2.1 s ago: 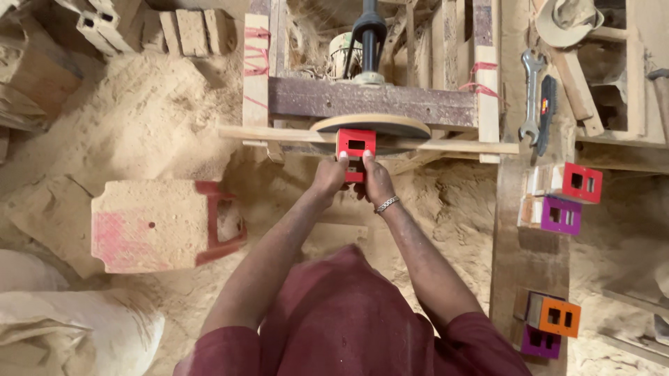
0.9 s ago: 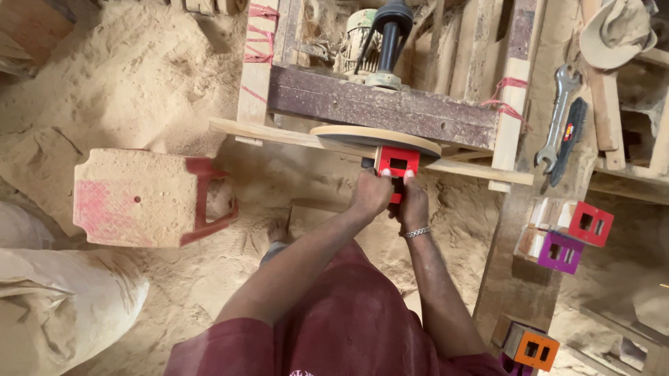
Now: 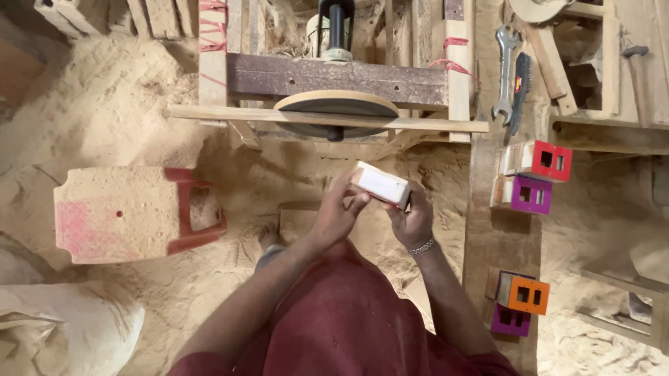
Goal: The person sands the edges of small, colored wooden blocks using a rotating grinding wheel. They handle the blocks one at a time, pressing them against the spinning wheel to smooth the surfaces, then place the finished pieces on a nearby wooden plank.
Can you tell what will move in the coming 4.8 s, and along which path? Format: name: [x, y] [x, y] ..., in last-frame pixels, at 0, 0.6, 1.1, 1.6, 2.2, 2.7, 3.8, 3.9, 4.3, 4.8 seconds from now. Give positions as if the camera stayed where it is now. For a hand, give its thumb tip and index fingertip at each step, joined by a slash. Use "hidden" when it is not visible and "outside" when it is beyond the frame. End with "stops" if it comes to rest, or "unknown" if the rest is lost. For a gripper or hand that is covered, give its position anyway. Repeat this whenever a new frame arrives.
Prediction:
red-faced wooden block: [380, 185] [338, 160] [339, 124] [335, 108] [378, 107] [468, 189] [483, 301] [487, 300] [517, 319] [517, 319]
purple-faced wooden block: [528, 194] [528, 194] [528, 194] [528, 194] [528, 194] [528, 194] [528, 194] [528, 194] [537, 167] [475, 193]
left hand: [368, 198]/[358, 171] [330, 174]/[337, 171] [332, 129]/[340, 130] [333, 109]/[335, 110] [379, 105]/[384, 111] [386, 197]/[389, 201] [291, 205]/[288, 207] [288, 207]/[284, 209] [289, 222]/[278, 224] [357, 219]/[349, 207]
right hand: [383, 202]/[400, 178] [352, 180]/[363, 155] [361, 128]/[349, 130] [353, 109]/[347, 117] [399, 106]/[394, 114] [469, 206]/[463, 203] [478, 318]/[482, 307] [484, 317]/[488, 306] [494, 184]/[529, 180] [438, 195]/[462, 200]

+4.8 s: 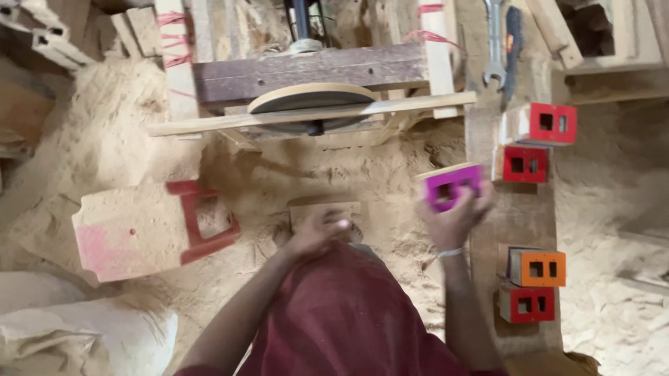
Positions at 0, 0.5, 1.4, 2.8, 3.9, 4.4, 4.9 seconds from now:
purple-faced wooden block: [452, 186] [291, 202] [283, 122] [319, 215] [300, 171] [285, 132] [303, 117]
left hand: [344, 225]/[340, 212] [301, 201]/[304, 191] [290, 139]/[299, 144] [336, 222]/[330, 188] [306, 172]/[317, 175] [293, 142]/[301, 150] [315, 139]/[323, 146]
right hand: [426, 189]/[454, 190] [341, 195]/[340, 187] [327, 126]/[314, 144] [370, 220]/[370, 191] [329, 161]/[316, 170] [311, 129]/[305, 156] [338, 126]/[330, 151]

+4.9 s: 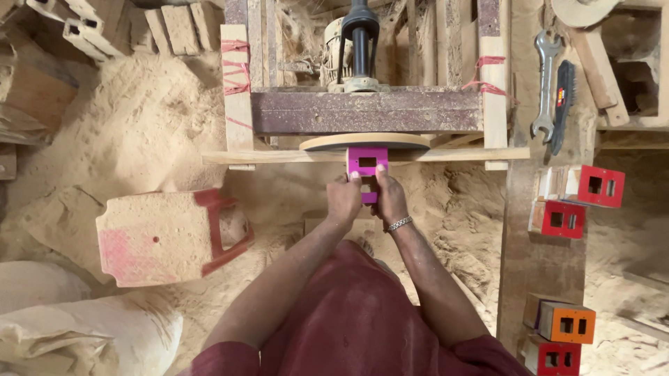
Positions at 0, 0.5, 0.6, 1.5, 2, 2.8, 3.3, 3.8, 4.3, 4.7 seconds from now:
purple-faced wooden block: [366, 173] [389, 170] [394, 169] [374, 222] [353, 171] [391, 226] [355, 174] [353, 165] [375, 162] [401, 153]
left hand: [357, 176]/[363, 182] [378, 169]/[380, 175] [383, 170]/[386, 176] [358, 228]/[364, 221] [342, 173]/[348, 182] [380, 232]/[377, 214] [345, 181]/[351, 179] [348, 171]/[355, 172] [370, 167]/[376, 171] [395, 159]/[393, 168]
right hand: [384, 167]/[368, 186] [407, 163]/[391, 181] [411, 162]/[397, 183] [387, 226]/[375, 221] [367, 164]/[354, 187] [401, 223]/[411, 217] [377, 180]/[363, 196] [378, 161]/[361, 178] [401, 157]/[384, 172] [430, 152]/[410, 159]

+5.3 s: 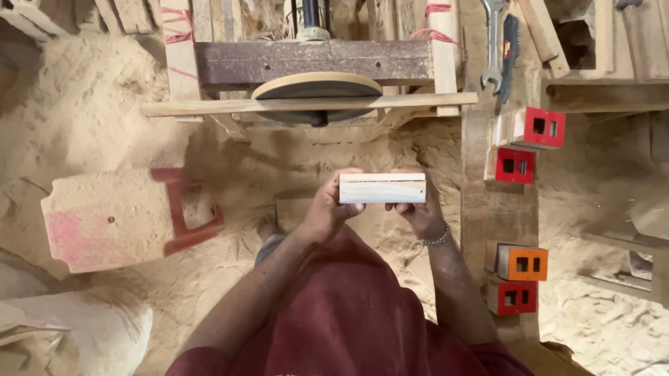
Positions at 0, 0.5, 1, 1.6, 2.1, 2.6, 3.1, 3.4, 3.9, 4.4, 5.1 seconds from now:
purple-faced wooden block: [382, 188] [365, 194] [355, 195] [343, 178] [318, 120] [322, 120] [354, 116] [371, 112] [358, 168] [329, 165] [345, 178]
left hand: [364, 205]/[362, 176] [322, 199]/[330, 172] [326, 172]/[331, 177] [330, 182]/[332, 169] [307, 126]/[317, 134] [311, 118]/[319, 132] [344, 117]/[347, 130] [364, 116]/[365, 126] [341, 186]/[340, 158] [326, 179]/[329, 176] [316, 167]/[340, 175]
right hand: [400, 203]/[399, 178] [376, 210]/[387, 177] [368, 212]/[378, 180] [351, 181]/[351, 167] [332, 111]/[321, 137] [335, 108]/[323, 136] [369, 107]/[355, 127] [387, 101]/[373, 125] [365, 181]/[366, 161] [332, 184]/[351, 159] [361, 195]/[378, 170]

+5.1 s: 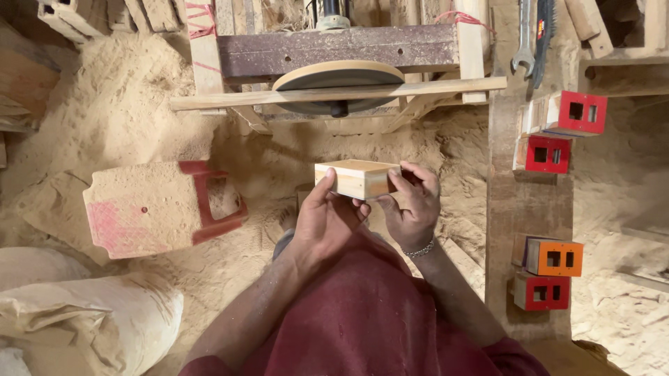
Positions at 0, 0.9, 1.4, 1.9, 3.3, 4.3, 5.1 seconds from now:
purple-faced wooden block: [358, 179] [351, 129] [331, 85] [350, 83] [523, 262] [550, 279] [550, 279]
red-faced wooden block: [545, 155] [545, 155] [545, 155] [545, 155] [545, 155] [466, 183] [315, 136]
left hand: [329, 167]/[353, 175] [354, 141]/[362, 144] [334, 89]/[344, 94] [355, 86]/[365, 92] [318, 184]/[316, 185] [313, 210]/[313, 209] [305, 148]/[309, 154]
right hand: [375, 196]/[392, 171] [384, 136]/[364, 136] [356, 90]/[348, 97] [376, 89]/[369, 93] [483, 263]/[500, 265] [427, 183]/[465, 179] [345, 136]/[334, 150]

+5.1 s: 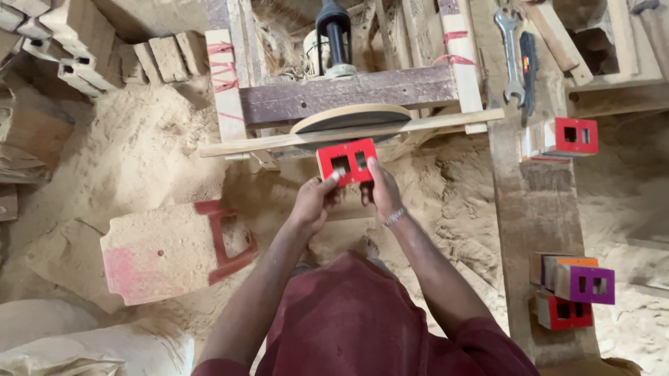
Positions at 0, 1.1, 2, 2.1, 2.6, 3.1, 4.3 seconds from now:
red-faced wooden block: [347, 162] [401, 130] [373, 188] [355, 169] [340, 138] [382, 133] [328, 147]
left hand: [335, 174]/[338, 179] [391, 138]/[398, 147] [355, 197]/[354, 188] [340, 177]/[344, 179] [329, 150]/[334, 159] [371, 140]/[366, 151] [327, 153]/[333, 165]
right hand: [372, 160]/[361, 174] [427, 125]/[410, 145] [401, 182]/[386, 187] [383, 163]/[372, 176] [365, 134]/[356, 155] [406, 125]/[396, 145] [344, 143]/[337, 168]

